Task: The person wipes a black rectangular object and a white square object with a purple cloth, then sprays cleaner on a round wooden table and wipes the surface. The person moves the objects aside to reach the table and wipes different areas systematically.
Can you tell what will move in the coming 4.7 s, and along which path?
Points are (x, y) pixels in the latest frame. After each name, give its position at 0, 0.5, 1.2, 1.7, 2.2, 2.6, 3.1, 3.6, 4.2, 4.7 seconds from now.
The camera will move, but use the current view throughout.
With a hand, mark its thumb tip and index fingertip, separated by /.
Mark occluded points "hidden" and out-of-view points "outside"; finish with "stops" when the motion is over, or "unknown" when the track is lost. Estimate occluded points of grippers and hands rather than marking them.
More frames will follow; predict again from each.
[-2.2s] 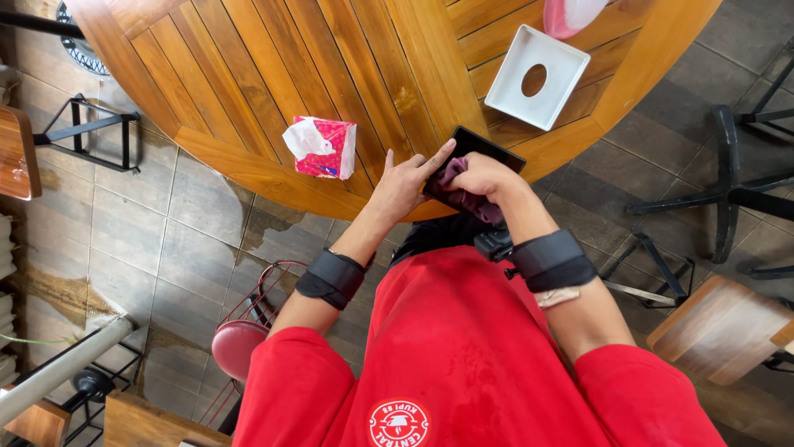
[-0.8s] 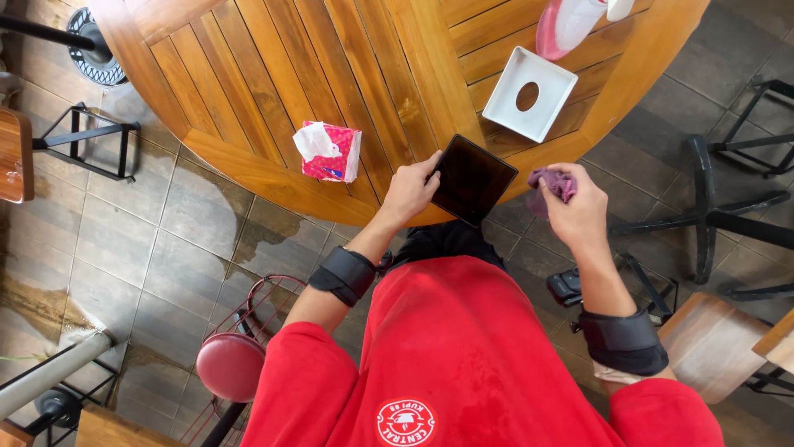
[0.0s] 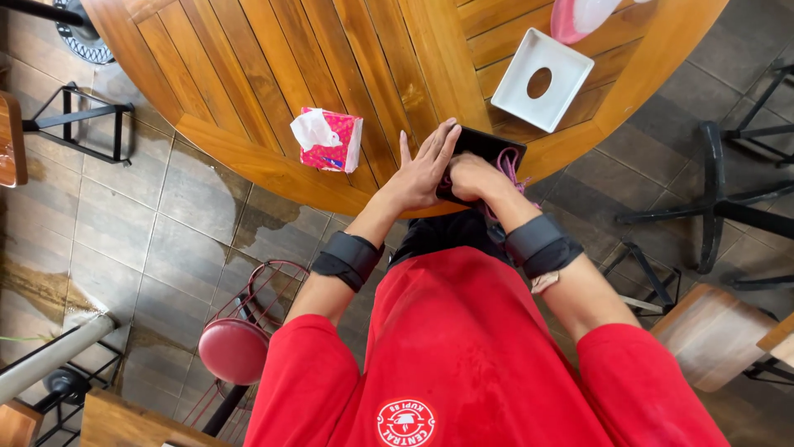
black rectangular tissue box: (479, 164) (484, 160) (481, 167) (477, 171) (480, 172) (481, 180) (430, 125) (464, 167) (484, 167) (479, 175)
purple cloth: (506, 171) (506, 170) (540, 163) (541, 178) (546, 153) (501, 177) (580, 121) (532, 102) (572, 111) (495, 84)
left hand: (433, 193)/(455, 129) (442, 192)/(452, 124) (444, 194)/(461, 125) (438, 214)/(463, 120) (462, 219)/(483, 152) (469, 222)/(496, 152) (412, 149)/(344, 99) (424, 207)/(423, 107) (481, 195)/(472, 156) (415, 154)/(423, 164)
right hand: (459, 188)/(452, 183) (455, 186)/(451, 176) (545, 182)/(527, 193) (549, 163)/(538, 153) (496, 169)/(490, 148) (481, 200)/(474, 199) (571, 147)/(567, 121) (558, 102)/(531, 85) (552, 82)/(546, 95) (567, 102)/(494, 66)

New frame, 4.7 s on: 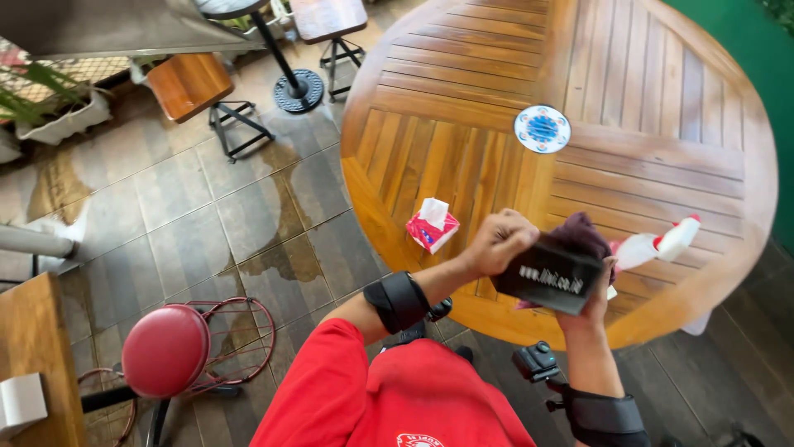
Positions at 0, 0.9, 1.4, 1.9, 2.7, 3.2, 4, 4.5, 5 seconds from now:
black rectangular tissue box: (548, 274) (529, 260) (538, 242) (523, 240) (523, 219) (492, 249) (486, 273) (488, 272) (481, 277)
purple cloth: (578, 236) (589, 231) (528, 291) (576, 238) (567, 227) (534, 303) (522, 313) (514, 313) (522, 297)
left hand: (530, 232)/(525, 244) (498, 209)/(489, 235) (483, 190)/(481, 224) (485, 195)/(490, 228) (478, 190)/(488, 223) (509, 284)/(499, 272) (480, 307)/(487, 294) (483, 270)/(469, 235) (470, 267)/(462, 240)
right hand: (617, 262)/(579, 230) (624, 243)/(573, 216) (581, 227)/(558, 215) (551, 233)/(549, 208) (528, 245)/(541, 208) (558, 277)/(546, 272) (525, 292)/(525, 292) (511, 294)/(510, 295) (517, 274)/(517, 274)

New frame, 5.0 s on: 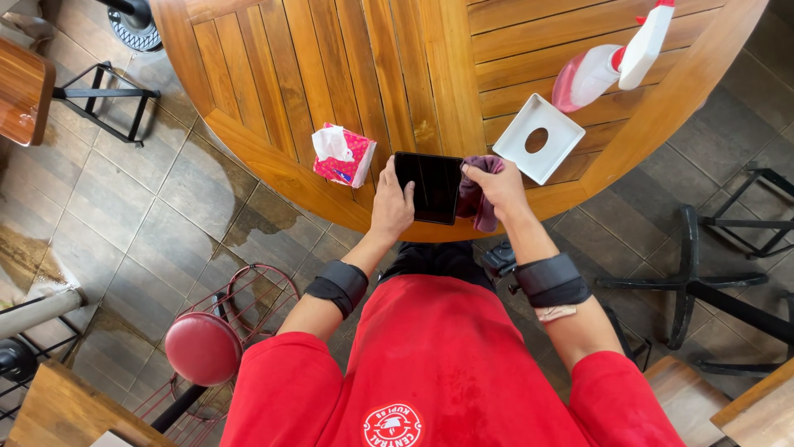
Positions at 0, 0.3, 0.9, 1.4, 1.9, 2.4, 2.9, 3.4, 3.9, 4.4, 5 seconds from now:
purple cloth: (479, 191) (474, 211) (470, 220) (478, 190) (470, 219) (474, 207) (480, 179) (489, 180) (480, 218) (475, 200) (476, 213)
left hand: (411, 183)/(390, 155) (411, 182)/(390, 155) (411, 185)/(390, 154) (400, 186)/(391, 154) (400, 189)/(390, 154) (401, 188)/(392, 155) (401, 190)/(389, 154) (404, 180)/(404, 143) (442, 189)/(433, 135) (431, 231)/(424, 168) (432, 224)/(424, 170)
right hand: (465, 168)/(466, 167) (460, 206)/(459, 203) (459, 207)/(459, 206) (463, 181)/(464, 179) (458, 213)/(459, 209) (458, 205)/(461, 203) (465, 166)/(465, 157) (473, 179)/(471, 175) (464, 218)/(466, 215) (458, 194)/(459, 190) (460, 213)/(463, 214)

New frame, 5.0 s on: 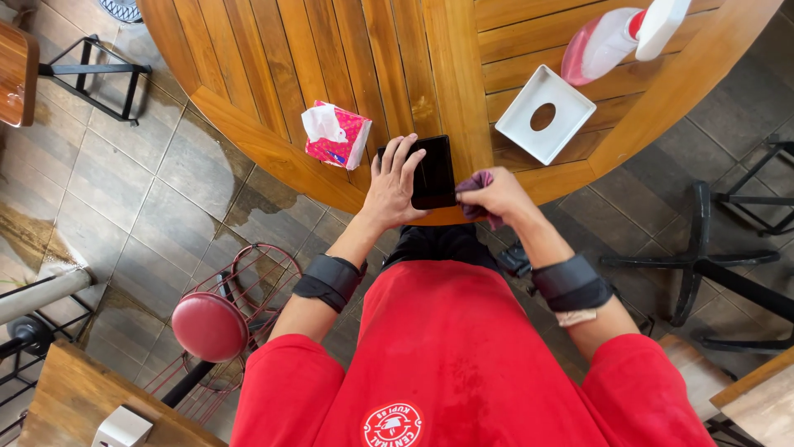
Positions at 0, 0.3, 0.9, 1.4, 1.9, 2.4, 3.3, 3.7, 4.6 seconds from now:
black rectangular tissue box: (422, 174) (422, 176) (422, 176) (428, 179) (424, 175) (406, 175) (405, 176) (405, 176) (431, 164)
purple cloth: (476, 196) (473, 198) (472, 152) (486, 188) (491, 178) (460, 199) (460, 196) (457, 183) (492, 202)
left hand: (430, 207)/(421, 151) (428, 211)/(425, 156) (425, 214)/(427, 163) (397, 215)/(447, 175) (384, 207)/(446, 170) (399, 223)/(394, 141) (395, 212)/(391, 141) (395, 210)/(391, 143) (398, 146)/(416, 107)
right hand: (459, 196)/(462, 197) (459, 193)/(461, 192) (453, 141)/(455, 135) (473, 177)/(474, 175) (472, 172)/(472, 167) (443, 200)/(443, 197) (443, 191)/(445, 191) (439, 175)/(439, 172) (488, 184)/(486, 180)

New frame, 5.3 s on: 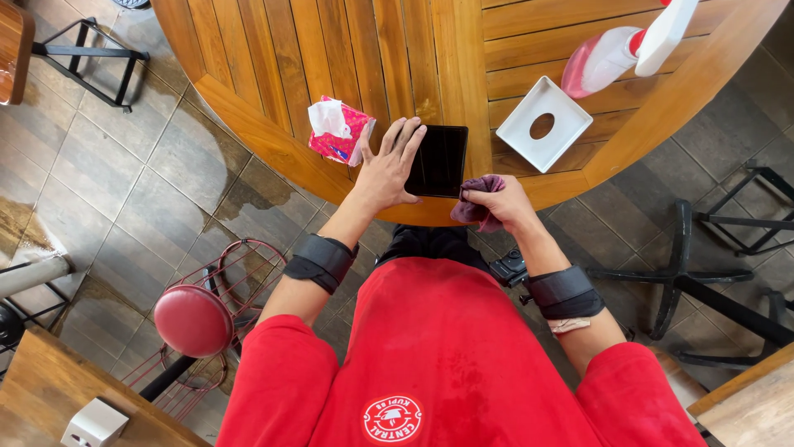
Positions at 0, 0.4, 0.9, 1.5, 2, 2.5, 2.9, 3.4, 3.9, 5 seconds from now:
black rectangular tissue box: (433, 161) (434, 161) (436, 166) (438, 164) (435, 162) (438, 162) (441, 167) (440, 185) stops
purple cloth: (476, 202) (479, 180) (479, 135) (484, 189) (475, 185) (476, 176) (474, 237) (513, 199) (471, 173) (538, 204)
left hand: (416, 203)/(419, 127) (415, 198)/(420, 146) (416, 201)/(416, 154) (418, 198)/(417, 153) (421, 194)/(417, 156) (420, 197)/(418, 154) (410, 200)/(425, 156) (422, 243)/(428, 148) (437, 231)/(431, 168) (421, 228)/(422, 151)
right hand: (466, 192)/(464, 189) (468, 172)/(468, 168) (461, 118)/(462, 112) (470, 180)/(471, 180) (463, 176)/(475, 180) (461, 170)/(474, 175) (465, 225)/(474, 221) (500, 195)/(514, 188) (464, 180)/(475, 176) (530, 183)/(544, 172)

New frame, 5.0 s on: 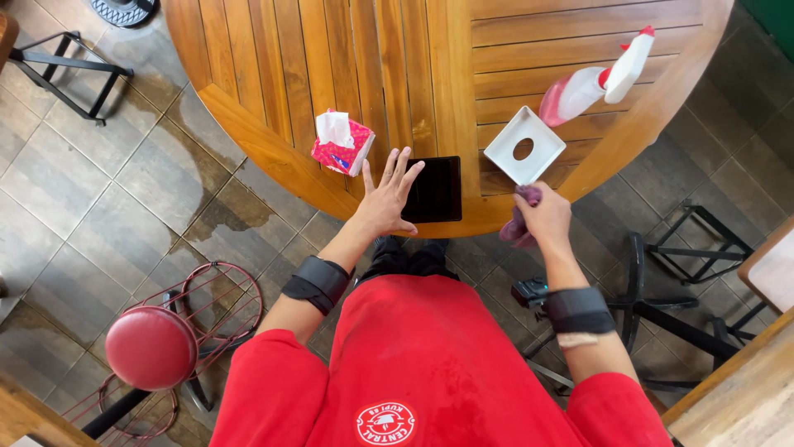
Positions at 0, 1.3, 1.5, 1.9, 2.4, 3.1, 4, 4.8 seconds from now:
white square lid with oval hole: (525, 148) (437, 145) (457, 161) (456, 176) (445, 167) (439, 167) (417, 153) (432, 171)
purple cloth: (521, 216) (506, 210) (441, 196) (449, 183) (438, 185) (461, 194) (432, 215) (438, 175)
left hand: (413, 236)/(419, 163) (364, 138)/(434, 120) (397, 149)/(452, 120) (414, 158)/(457, 132) (398, 147)/(440, 118) (388, 158)/(423, 124) (364, 145)/(396, 101) (391, 166)/(416, 125)
right hand: (514, 196)/(526, 187) (508, 180)/(520, 156) (451, 200)/(439, 170) (454, 189)/(448, 153) (444, 190)/(437, 159) (466, 191)/(466, 162) (432, 226)/(423, 198) (454, 176)/(450, 147)

